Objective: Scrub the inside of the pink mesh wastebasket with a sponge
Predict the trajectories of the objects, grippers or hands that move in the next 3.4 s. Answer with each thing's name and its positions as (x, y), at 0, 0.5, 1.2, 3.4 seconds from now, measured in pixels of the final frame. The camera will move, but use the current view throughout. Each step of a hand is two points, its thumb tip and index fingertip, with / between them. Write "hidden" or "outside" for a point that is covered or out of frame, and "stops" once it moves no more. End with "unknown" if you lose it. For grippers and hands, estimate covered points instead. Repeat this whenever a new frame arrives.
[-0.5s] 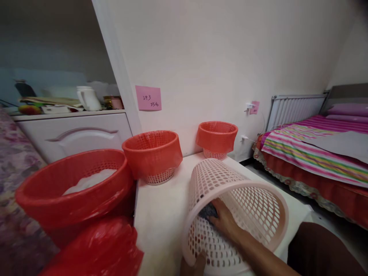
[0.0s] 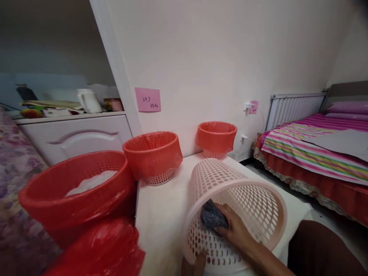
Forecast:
dark gray scrubbing sponge: (213, 217) (219, 249) (221, 235) (210, 208)
left hand: (199, 247)/(191, 229) (196, 238)/(194, 229) (201, 241)/(199, 231) (197, 248)/(188, 234)
right hand: (218, 233)/(211, 208) (233, 266)/(213, 236) (238, 252)/(217, 222) (219, 222)/(207, 205)

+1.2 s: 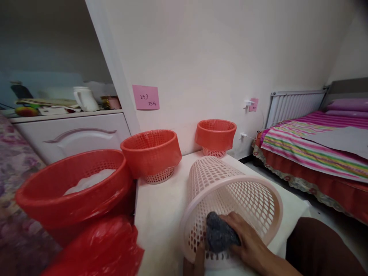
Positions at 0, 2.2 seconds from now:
dark gray scrubbing sponge: (220, 233) (209, 207)
left hand: (200, 239)/(199, 230) (196, 246)/(187, 232)
right hand: (236, 250)/(216, 221) (218, 220)/(206, 204)

